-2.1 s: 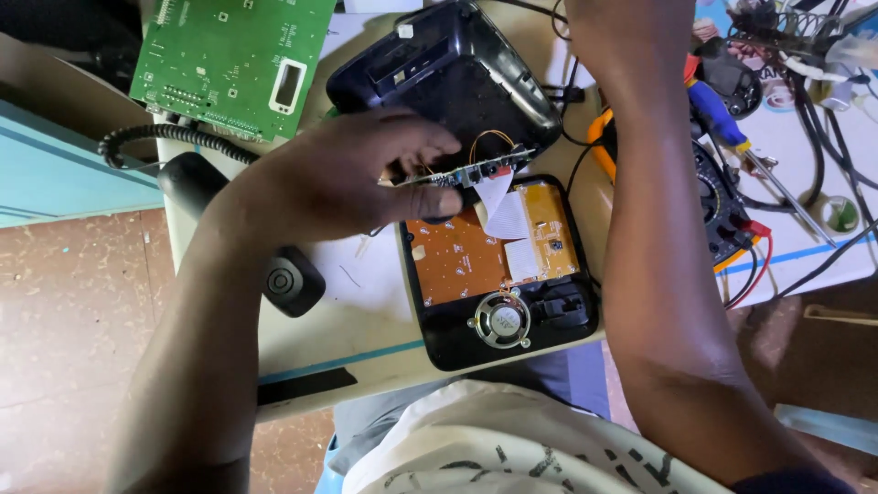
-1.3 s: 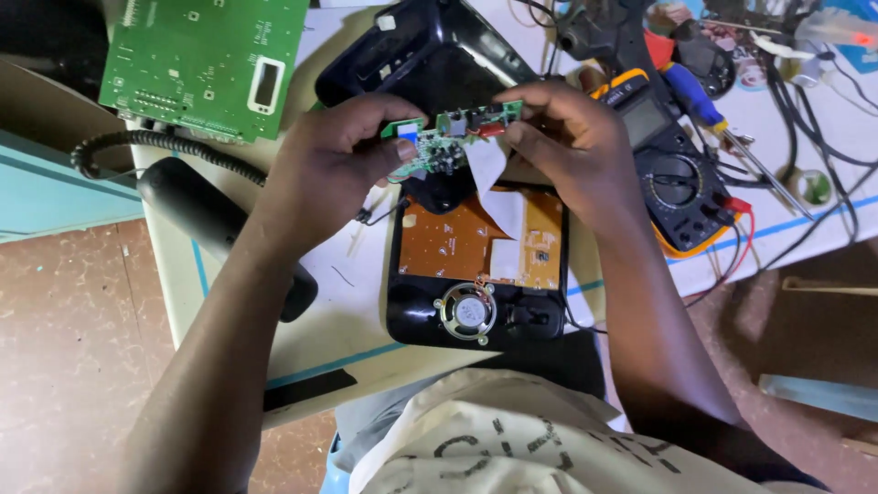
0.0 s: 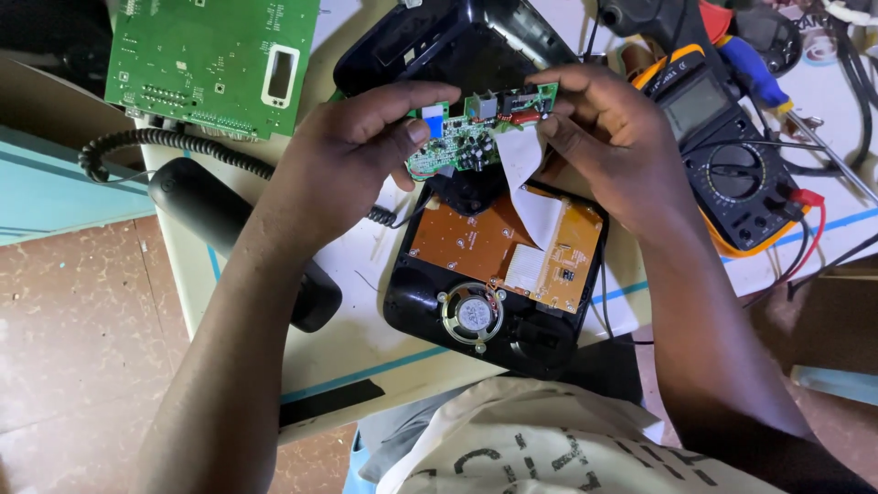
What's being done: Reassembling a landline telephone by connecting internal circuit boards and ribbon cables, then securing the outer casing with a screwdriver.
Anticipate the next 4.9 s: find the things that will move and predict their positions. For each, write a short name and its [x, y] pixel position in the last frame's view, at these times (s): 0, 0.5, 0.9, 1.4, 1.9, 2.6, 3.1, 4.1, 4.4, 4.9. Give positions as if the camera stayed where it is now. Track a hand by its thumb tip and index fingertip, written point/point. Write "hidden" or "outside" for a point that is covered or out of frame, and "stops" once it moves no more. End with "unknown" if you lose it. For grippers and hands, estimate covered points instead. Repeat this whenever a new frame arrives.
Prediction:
small green circuit board: [477, 129] [480, 128] [495, 131] [506, 166] [497, 162] [472, 148] [472, 144] [500, 124] [483, 132] [483, 132]
telephone front panel with keypad: [495, 274] [495, 274] [495, 274] [495, 274] [495, 274] [495, 274] [495, 274] [495, 274] [510, 248] [513, 251]
left hand: [423, 129]/[455, 98] [420, 130]/[448, 97] [415, 111]/[435, 116] [368, 119]/[380, 133] [434, 168]/[431, 151] [414, 153]/[408, 130] [417, 152]/[408, 127] [478, 175]/[489, 185] [539, 300]/[539, 252] [508, 273]/[519, 261]
right hand: [541, 126]/[531, 83] [543, 123]/[533, 86] [558, 128]/[557, 100] [565, 150]/[575, 145] [562, 143]/[561, 128] [546, 175]/[547, 91] [544, 171]/[547, 90] [570, 119]/[556, 97] [600, 98]/[572, 82] [634, 192]/[601, 174]

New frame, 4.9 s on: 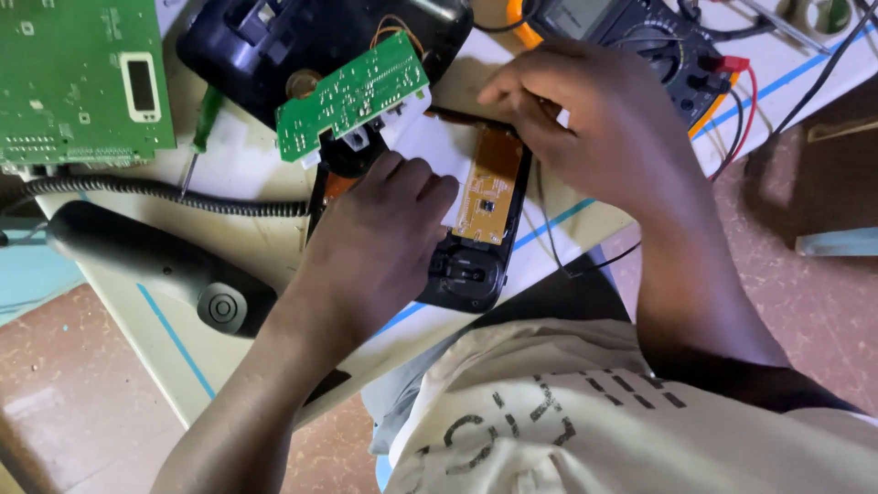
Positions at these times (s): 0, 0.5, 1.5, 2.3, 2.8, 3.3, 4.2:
telephone front panel with keypad: [425, 206] [429, 214] [444, 158] [340, 89] [335, 97] [333, 105] [323, 111]
left hand: [433, 229]/[437, 214] [409, 217]/[427, 200] [391, 191]/[405, 136] [122, 31]/outside [159, 39]/outside [212, 55]/[238, 16] [238, 77]/[247, 63]
right hand: [531, 109]/[489, 99] [538, 196]/[467, 123] [493, 43]/outside [436, 45]/outside [450, 61]/outside [441, 65]/outside [441, 66]/outside

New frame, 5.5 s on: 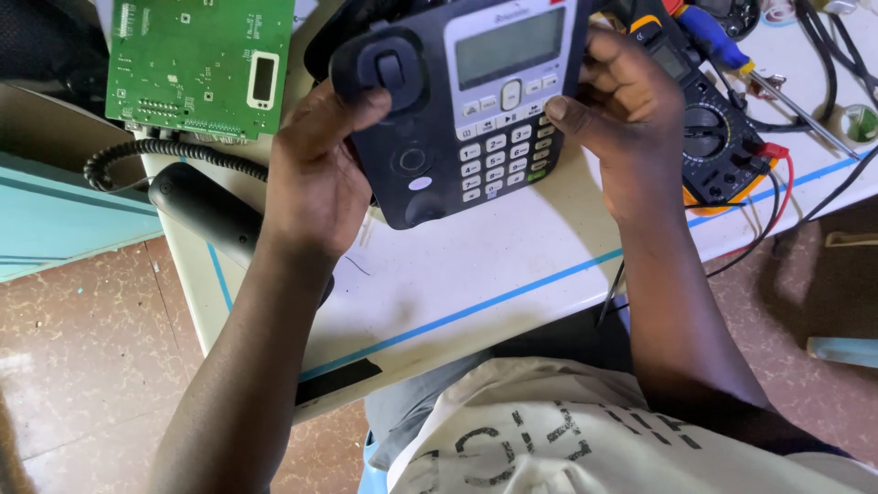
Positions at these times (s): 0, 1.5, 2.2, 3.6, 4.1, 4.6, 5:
small green circuit board: hidden [485, 153] [471, 78] [430, 63] [421, 82] [407, 72] [418, 86]
telephone front panel with keypad: [460, 107] [466, 239] [466, 239] [466, 239] [466, 239] [475, 183] [553, 170]
black telephone back casing: [350, 25] [350, 25] [419, 76] [417, 58] [396, 64] stops
left hand: [379, 98]/[401, 64] [429, 239]/[450, 166] [376, 108]/[332, 45] [388, 118]/[371, 35] [357, 113]/[355, 51] [350, 105]/[322, 33] [333, 113]/[314, 47]
right hand: [548, 105]/[557, 39] [562, 142]/[515, 132] [548, 37]/[541, 25] [495, 31]/outside [580, 172]/[587, 118] [583, 164]/[571, 120] [649, 124]/outside

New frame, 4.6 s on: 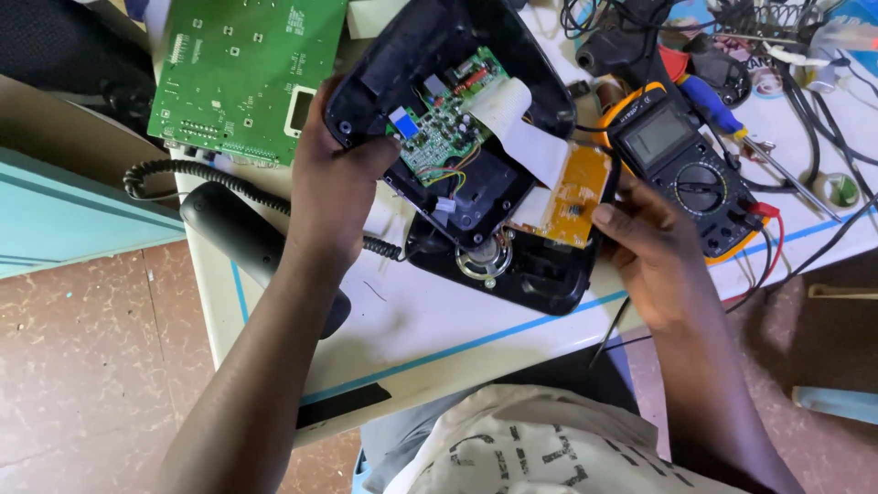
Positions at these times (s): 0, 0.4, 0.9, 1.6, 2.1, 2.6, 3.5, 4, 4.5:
small green circuit board: [446, 121] [455, 133] [478, 176] [477, 186] [494, 196] [480, 191] [418, 178] [413, 194] [408, 192]
telephone front panel with keypad: [519, 231] [602, 231] [616, 222] [614, 190] [625, 179] [592, 188] [554, 228] stops
black telephone back casing: [453, 121] [451, 119] [483, 184] [481, 191] [500, 204] [471, 194] [435, 182] [428, 189] [427, 195]
left hand: [391, 146]/[371, 81] [375, 152]/[364, 92] [409, 179]/[416, 155] [402, 174]/[413, 145] [472, 187]/[454, 190] [477, 220]/[460, 172] [382, 158]/[380, 102] [360, 162]/[390, 122] [366, 149]/[385, 124]
right hand: [599, 213]/[586, 171] [664, 186]/[716, 71] [651, 114]/[616, 114] [620, 122]/[591, 75] [607, 105]/[586, 73] [539, 141]/[511, 102] [448, 190]/[435, 151] [440, 209]/[441, 146] [444, 203]/[429, 151]

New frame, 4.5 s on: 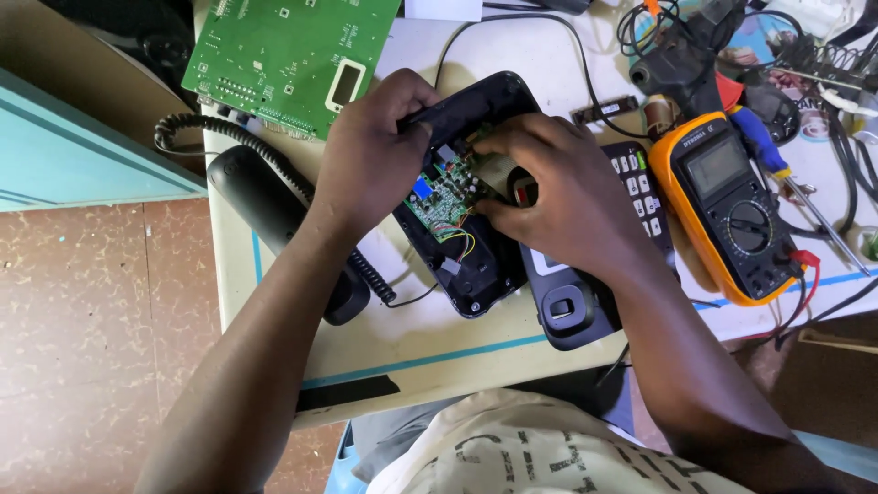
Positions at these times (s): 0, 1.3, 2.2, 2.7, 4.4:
small green circuit board: [450, 187] [439, 185] [452, 194] [499, 237] [499, 237]
telephone front panel with keypad: [598, 247] [598, 247] [598, 247] [604, 264] [625, 327]
black telephone back casing: [466, 192] [463, 193] [483, 199] [484, 201] [521, 255]
left hand: [412, 136]/[437, 113] [423, 128]/[439, 106] [416, 190]/[449, 120] [424, 197]/[451, 133] [400, 131]/[427, 128]
right hand: [484, 203]/[479, 148] [471, 199]/[483, 160] [468, 209]/[472, 178] [530, 228]/[522, 191] [834, 115]/[802, 72]

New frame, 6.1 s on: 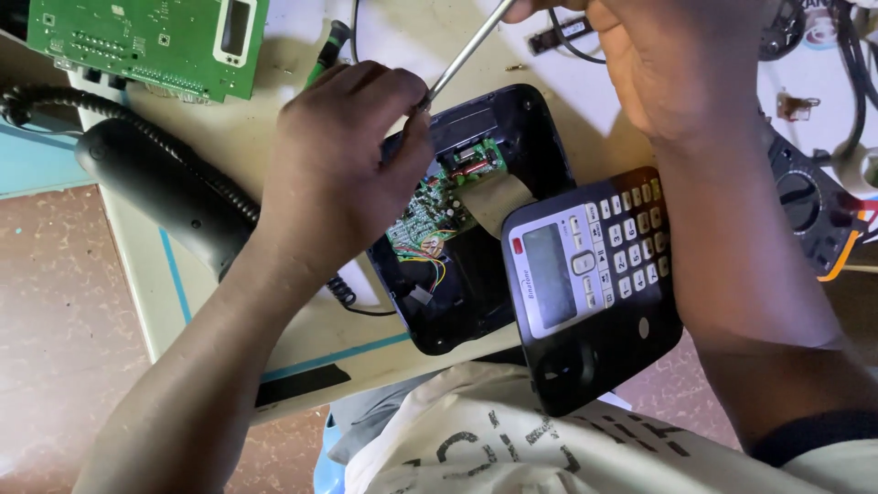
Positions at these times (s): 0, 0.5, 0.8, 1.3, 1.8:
left hand: [415, 122]/[413, 124] [420, 165]/[430, 135] [445, 144]/[433, 148] [434, 140]/[428, 146] [434, 139]/[439, 139]

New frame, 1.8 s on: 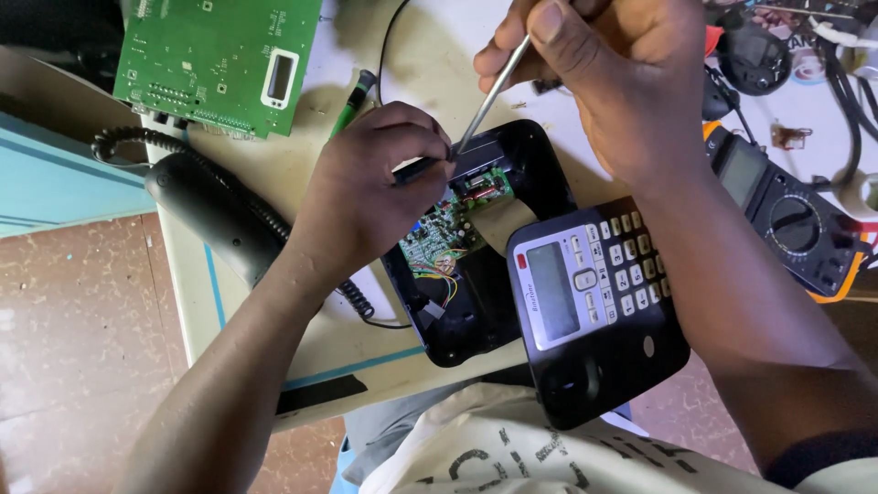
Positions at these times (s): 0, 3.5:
large screwdriver with blue handle: [532, 34] [550, 44]
right hand: [538, 16]/[530, 19] [548, 22]/[556, 16]

